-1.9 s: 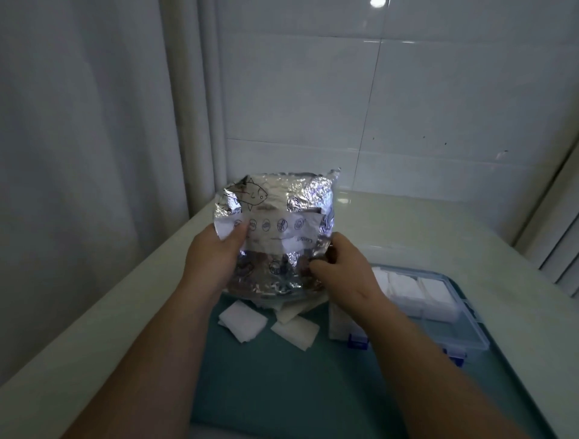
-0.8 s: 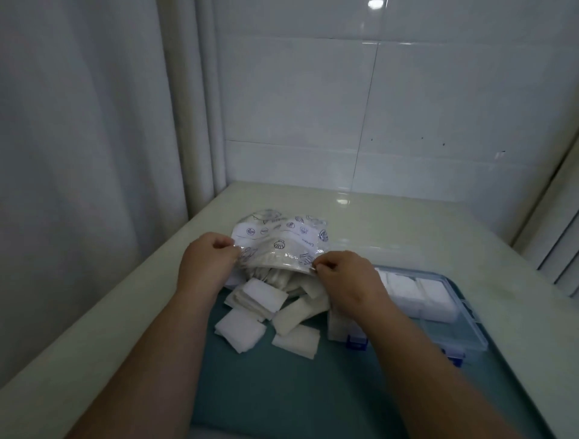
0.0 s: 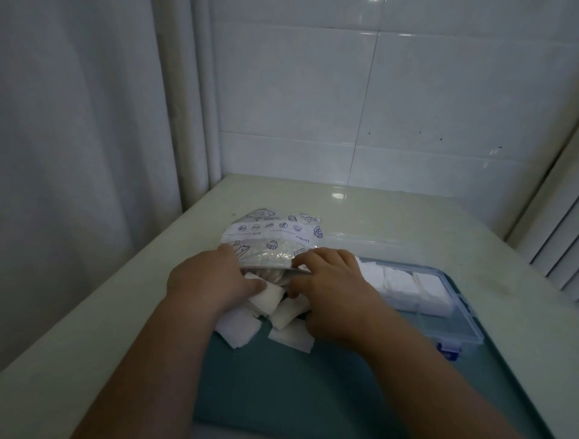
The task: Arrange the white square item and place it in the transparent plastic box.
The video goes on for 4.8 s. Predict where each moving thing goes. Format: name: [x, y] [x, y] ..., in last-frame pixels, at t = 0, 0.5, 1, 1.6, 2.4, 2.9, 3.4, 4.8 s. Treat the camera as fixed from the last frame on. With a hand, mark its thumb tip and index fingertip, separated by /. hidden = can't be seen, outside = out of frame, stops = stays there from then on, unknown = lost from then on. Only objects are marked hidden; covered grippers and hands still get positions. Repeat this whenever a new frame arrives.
thick stack of white cotton pads: [265, 295] [264, 298] [262, 282] [275, 258] [331, 248] [330, 251] [325, 249] [337, 248]
loose white cotton pads: [289, 310] [292, 306] [315, 258] [325, 268] [365, 211] [347, 221] [345, 226] [365, 218]
left hand: [263, 277]/[234, 259] [262, 285]/[246, 261] [271, 266]/[272, 251] [272, 243]/[270, 231] [322, 235]/[331, 219] [328, 236]/[325, 232] [317, 234]/[318, 227] [327, 235]/[333, 231]
right hand: [302, 315]/[281, 286] [299, 300]/[285, 287] [327, 259]/[324, 257] [340, 266]/[333, 256] [366, 214]/[372, 206] [352, 225]/[352, 214] [346, 235]/[350, 226] [366, 219]/[369, 217]

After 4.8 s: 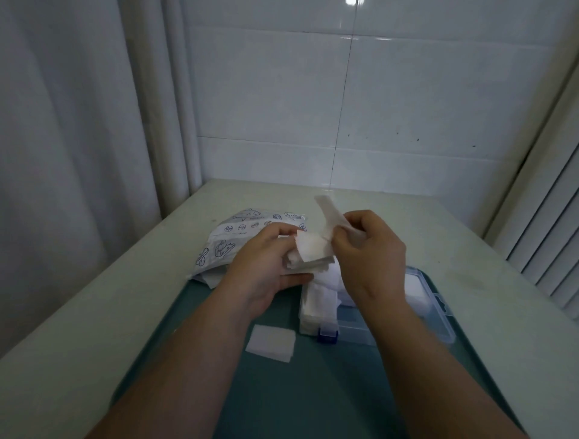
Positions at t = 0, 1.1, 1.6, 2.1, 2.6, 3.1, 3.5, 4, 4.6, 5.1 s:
thick stack of white cotton pads: [309, 253] [306, 257] [306, 253] [310, 259] [321, 276] [323, 272] [319, 270] [326, 265] [352, 270] [360, 293]
loose white cotton pads: [337, 221] [329, 251] hidden hidden hidden hidden hidden hidden hidden hidden
left hand: [301, 239]/[307, 235] [302, 252]/[312, 238] [296, 253]/[310, 235] [296, 242]/[300, 232] [305, 247]/[317, 252] [304, 246]/[311, 255] [298, 252]/[310, 254] [302, 230]/[310, 245] [340, 257]/[325, 240] [346, 273]/[338, 279]
right hand: [338, 222]/[340, 219] [322, 246]/[319, 234] [317, 241]/[322, 234] [309, 268]/[313, 257] [315, 294]/[314, 269] [313, 290]/[315, 256] [311, 277]/[308, 254] [325, 275]/[332, 256] [352, 263]/[361, 258] [362, 292]/[363, 288]

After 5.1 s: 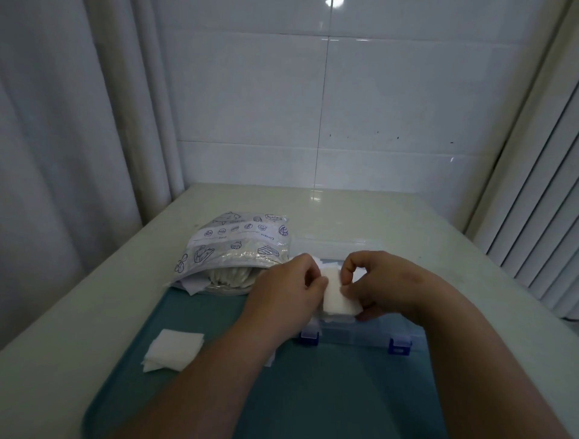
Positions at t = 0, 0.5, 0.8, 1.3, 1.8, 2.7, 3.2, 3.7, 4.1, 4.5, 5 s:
thick stack of white cotton pads: [337, 293] [335, 303] [335, 312] [335, 318] stops
small stack of white cotton pads: [173, 350] [173, 350] [173, 350] [173, 350] [173, 350] [173, 350] [179, 356] [225, 279] [277, 257] [284, 251] [302, 260]
white square cotton pad: [271, 359] [271, 359] [271, 359] [271, 359] [271, 359] [271, 359] [245, 347] [296, 265] [334, 254] [308, 257] [304, 260]
left hand: [326, 273]/[318, 280] [324, 283]/[319, 279] [328, 297]/[331, 291] [335, 314]/[329, 292] [326, 312]/[329, 292] [191, 331]/[211, 319] [185, 360]/[188, 336] [230, 267]/[246, 252] [270, 257]/[287, 232] [289, 260]/[281, 231] [300, 245]/[297, 235]
right hand: [343, 291]/[344, 288] [339, 298]/[339, 297] [340, 310]/[337, 308] [336, 320]/[331, 301] [333, 313]/[343, 305] [246, 329]/[272, 327] [243, 336]/[265, 335] [289, 287]/[289, 265] [322, 250]/[316, 252] [309, 249]/[310, 249] [310, 253]/[324, 250]

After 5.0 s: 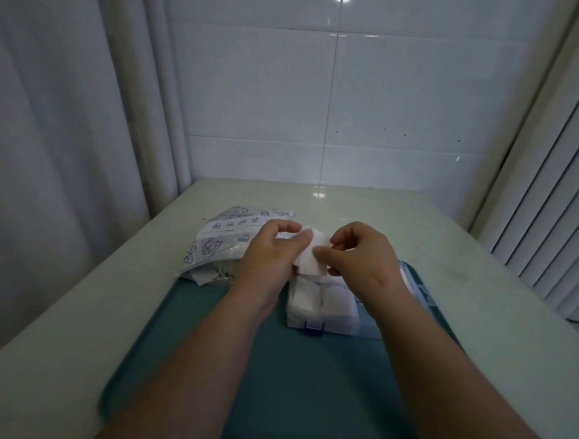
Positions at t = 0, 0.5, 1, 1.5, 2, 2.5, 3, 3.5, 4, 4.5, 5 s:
printed silver foil bag: [225, 239] [225, 239] [225, 239] [225, 239] [225, 239] [225, 239] [240, 239] [238, 249] [234, 219] [236, 211] [230, 242]
small stack of white cotton pads: [310, 253] [331, 259] [372, 294] [377, 313] [370, 313] [372, 317] stops
white square cotton pad: [312, 253] [329, 260] [367, 293] [370, 312] [364, 311] hidden hidden hidden hidden hidden hidden
left hand: [308, 238]/[305, 229] [325, 257]/[313, 242] [357, 277]/[368, 275] [359, 289]/[372, 291] [348, 291]/[366, 288] [294, 264]/[312, 260] [196, 248]/[207, 236] [201, 255]/[196, 266] [202, 227]/[204, 221] [201, 223]/[200, 216] [195, 245]/[193, 238]
right hand: [317, 247]/[331, 244] [343, 256]/[347, 254] [381, 289]/[379, 288] [378, 298]/[379, 294] [374, 305]/[382, 297] [347, 272]/[338, 272] [290, 240]/[286, 235] [291, 252]/[293, 238] [290, 247]/[293, 264] [290, 234]/[302, 228] [297, 234]/[290, 234]

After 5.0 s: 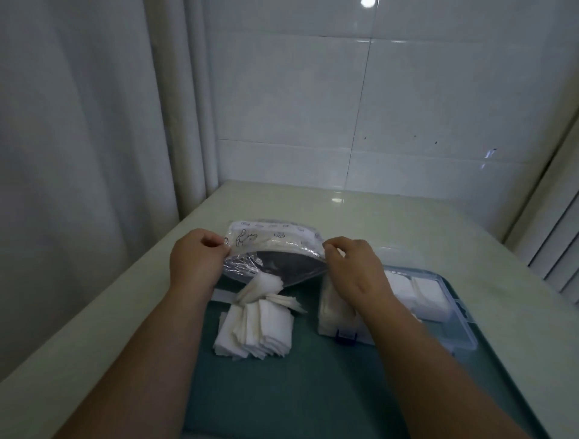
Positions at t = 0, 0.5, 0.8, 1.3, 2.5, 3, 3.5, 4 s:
printed silver foil bag: [274, 248] [262, 248] stops
bunch of white cotton pads: [261, 288] [261, 288] [270, 284] [280, 283] [355, 258] [354, 264] [342, 265] [342, 273]
left hand: [228, 247]/[227, 241] [271, 245]/[268, 247] [274, 287]/[275, 274] [272, 288]/[281, 265] [339, 247]/[337, 233] [336, 243]/[342, 238] [320, 275]/[342, 246] [320, 252]/[334, 250]
right hand: [329, 241]/[321, 240] [290, 303]/[288, 285] [284, 302]/[288, 297] [301, 280]/[300, 284] [364, 249]/[369, 245] [358, 254]/[367, 247] [344, 273]/[348, 252] [333, 282]/[345, 261]

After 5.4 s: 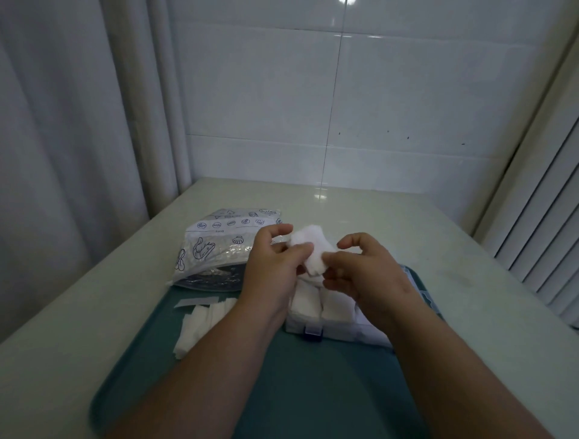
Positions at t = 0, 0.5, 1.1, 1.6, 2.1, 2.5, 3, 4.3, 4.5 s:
bunch of white cotton pads: [311, 249] [290, 255] [304, 261] [306, 266] [300, 254] [311, 254] [365, 261] [374, 316] [373, 313]
left hand: [310, 244]/[296, 226] [307, 250]/[298, 230] [325, 262]/[315, 225] [327, 267]/[319, 232] [293, 239]/[299, 234] [311, 241]/[295, 225] [352, 254]/[345, 250] [372, 314]/[366, 291] [372, 312]/[364, 290]
right hand: [323, 259]/[334, 247] [309, 263]/[324, 236] [295, 285]/[307, 203] [291, 294]/[300, 208] [322, 250]/[323, 226] [320, 251]/[328, 248] [371, 257]/[377, 259] [383, 316]/[372, 298] [380, 314]/[372, 293]

